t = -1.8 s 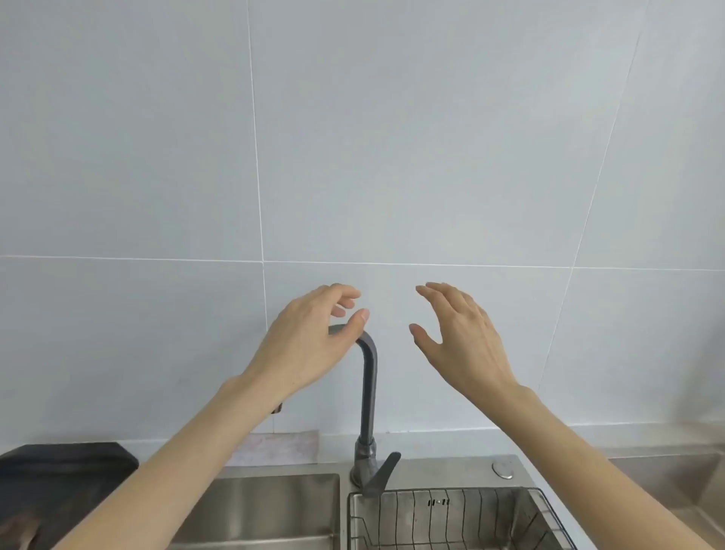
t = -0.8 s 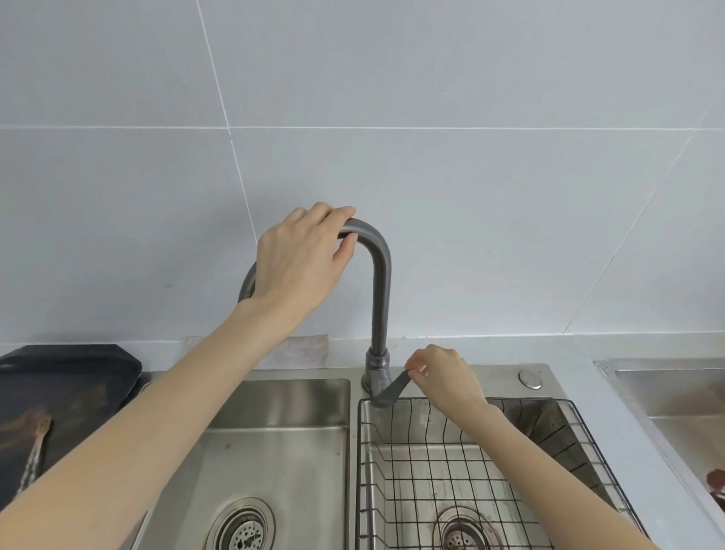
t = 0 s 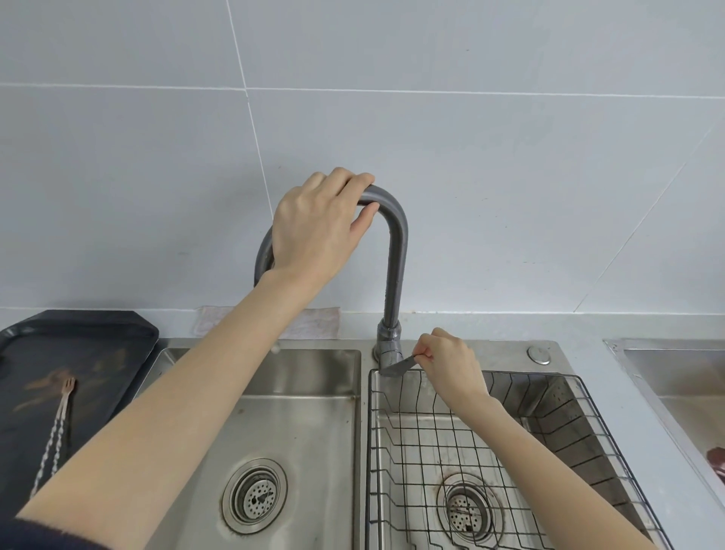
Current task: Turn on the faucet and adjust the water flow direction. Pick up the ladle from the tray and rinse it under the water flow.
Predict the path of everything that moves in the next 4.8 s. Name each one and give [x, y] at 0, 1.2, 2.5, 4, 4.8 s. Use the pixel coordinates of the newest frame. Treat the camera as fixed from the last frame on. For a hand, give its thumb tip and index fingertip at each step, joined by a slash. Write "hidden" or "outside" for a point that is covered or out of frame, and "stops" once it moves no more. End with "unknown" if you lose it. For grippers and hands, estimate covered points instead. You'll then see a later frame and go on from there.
twisted metal bar spoon with fork end: [59, 437] [59, 437] [59, 437] [92, 421] [245, 420]
left hand: [374, 207]/[368, 194] [357, 202]/[363, 177] [81, 426]/[79, 374] [80, 459]/[86, 465] [231, 461]/[226, 479]
right hand: [425, 349]/[418, 352] [425, 344]/[415, 344] [170, 460]/[195, 420] [78, 514]/[60, 519] [251, 385]/[253, 369]

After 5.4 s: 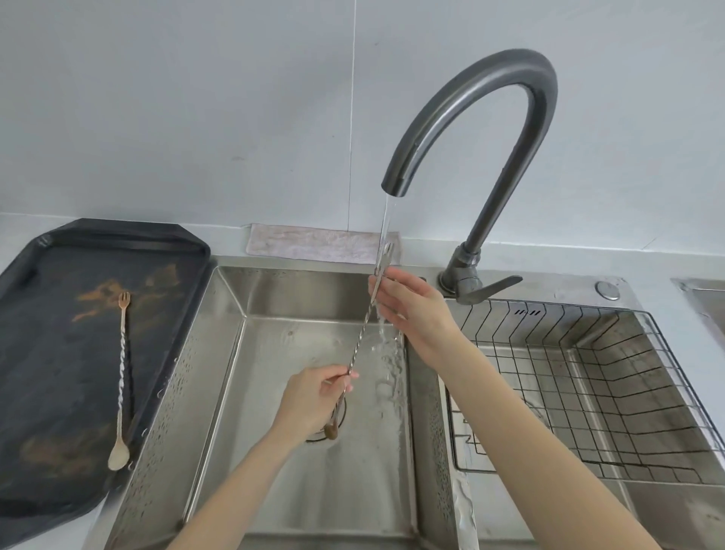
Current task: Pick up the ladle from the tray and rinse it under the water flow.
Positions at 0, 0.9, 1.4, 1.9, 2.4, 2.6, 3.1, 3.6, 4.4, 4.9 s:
twisted metal bar spoon with fork end: [359, 340] [346, 340] [364, 334] [375, 305] [347, 288] [347, 299] [362, 329] [376, 323] [379, 311] [375, 297]
left hand: [346, 375]/[363, 375] [345, 378]/[341, 385] [361, 375]/[360, 378] [388, 328]/[392, 337] [356, 281]/[361, 282] [360, 288]/[367, 291] [356, 273]/[365, 271] [389, 252]/[393, 261] [384, 247]/[391, 246] [390, 256]/[397, 254]
right hand: [383, 280]/[381, 271] [365, 261]/[365, 252] [376, 249]/[374, 239] [370, 255]/[374, 228] [370, 304]/[362, 281] [372, 288]/[363, 290] [367, 277]/[357, 275] [372, 286]/[367, 294] [371, 298]/[364, 296] [374, 278]/[368, 281]

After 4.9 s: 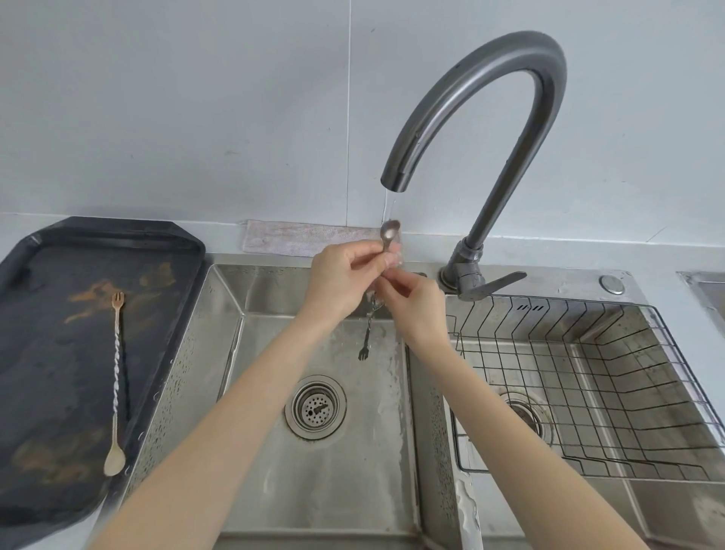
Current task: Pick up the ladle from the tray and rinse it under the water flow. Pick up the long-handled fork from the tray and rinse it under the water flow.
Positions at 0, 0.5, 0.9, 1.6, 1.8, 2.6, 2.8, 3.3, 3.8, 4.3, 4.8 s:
twisted metal bar spoon with fork end: [375, 295] [377, 288] [377, 253] [343, 339] [344, 369] [343, 390] stops
left hand: [389, 253]/[397, 251] [377, 234]/[394, 229] [377, 256]/[386, 251] [345, 345]/[346, 333] [345, 371]/[343, 359] [345, 398]/[345, 385] [337, 399]/[336, 383] [314, 391]/[317, 375] [206, 369]/[222, 353] [119, 382]/[111, 367] [122, 395]/[116, 404]
right hand: [374, 276]/[367, 279] [373, 328]/[365, 328] [367, 287]/[357, 298] [352, 373]/[347, 366] [353, 396]/[348, 392] [363, 412]/[353, 406] [361, 413]/[351, 406] [337, 401]/[343, 385] [261, 399]/[264, 382] [138, 412]/[143, 410] [111, 441]/[125, 421]

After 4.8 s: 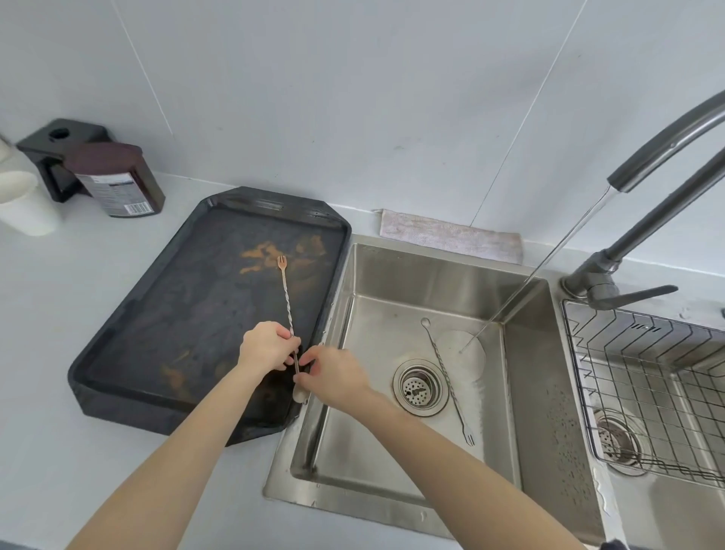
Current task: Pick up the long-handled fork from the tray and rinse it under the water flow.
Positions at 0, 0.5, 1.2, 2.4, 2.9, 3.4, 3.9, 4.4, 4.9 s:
twisted metal bar spoon with fork end: [291, 329] [328, 303] [457, 320] [491, 323] [501, 323] [494, 318] [509, 326] [520, 282] [517, 304]
left hand: [296, 338]/[294, 344] [338, 325]/[335, 326] [457, 347]/[464, 349] [476, 345]/[488, 347] [498, 344]/[511, 346] [484, 343]/[495, 344] [532, 324]/[537, 307] [542, 269]/[550, 277] [563, 252]/[557, 261]
right hand: [298, 372]/[299, 359] [348, 368]/[334, 357] [477, 299]/[471, 290] [539, 247]/[548, 249] [558, 237]/[546, 240] [553, 234]/[529, 235] [528, 283]/[517, 284] [508, 327]/[493, 328] [497, 336]/[500, 348]

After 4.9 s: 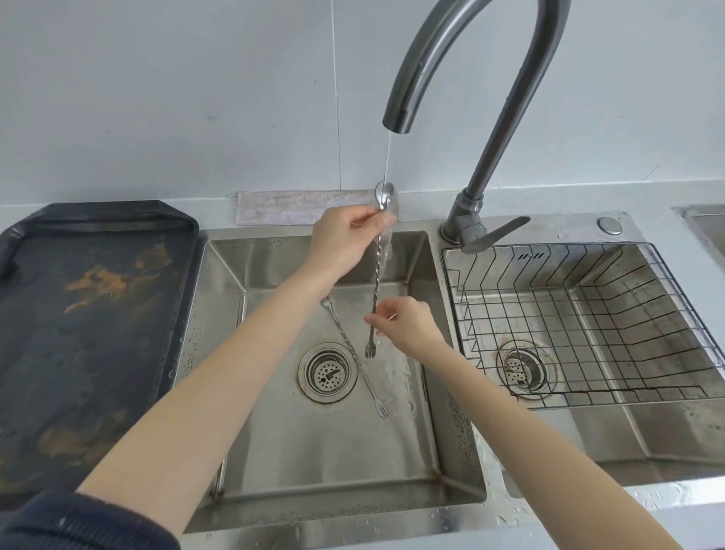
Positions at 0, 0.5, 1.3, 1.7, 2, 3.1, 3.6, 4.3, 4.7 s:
twisted metal bar spoon with fork end: [377, 273] [384, 268] [378, 237] [384, 219] [374, 234] [322, 286] [321, 349] [325, 362] [326, 369]
left hand: [392, 212]/[395, 220] [391, 186]/[404, 193] [378, 192]/[397, 193] [393, 199]/[400, 200] [366, 194]/[386, 190] [308, 263]/[313, 260] [323, 342]/[316, 336] [325, 364]/[326, 358] [323, 368]/[326, 359]
right hand: [366, 312]/[372, 323] [379, 306]/[380, 319] [370, 269]/[370, 284] [376, 226]/[367, 248] [371, 263]/[363, 266] [359, 331]/[357, 330] [344, 387]/[338, 392] [354, 399]/[344, 394] [355, 396]/[345, 391]

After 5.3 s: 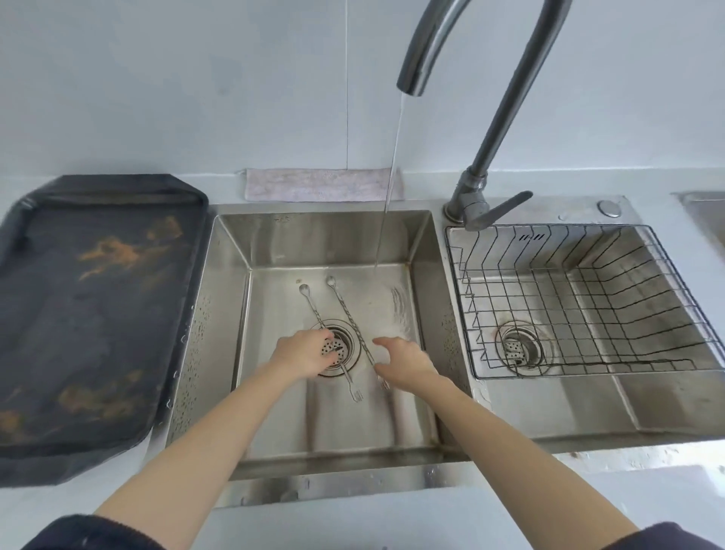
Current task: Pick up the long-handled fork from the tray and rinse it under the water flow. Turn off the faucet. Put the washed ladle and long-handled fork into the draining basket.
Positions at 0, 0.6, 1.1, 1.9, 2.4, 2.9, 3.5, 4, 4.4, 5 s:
left hand: [335, 348]/[333, 331] [413, 276]/[407, 255] [512, 137]/[496, 113] [530, 77]/[509, 79] [530, 77]/[509, 78] [526, 92]/[507, 83] [425, 214]/[409, 204] [355, 280]/[347, 272] [350, 305]/[346, 308] [351, 336]/[354, 340]
right hand: [380, 362]/[374, 334] [465, 317]/[457, 287] [540, 210]/[531, 190] [518, 188]/[509, 193] [516, 181]/[508, 188] [516, 185]/[505, 175] [458, 244]/[452, 212] [402, 296]/[399, 277] [386, 324]/[383, 316] [371, 350]/[374, 349]

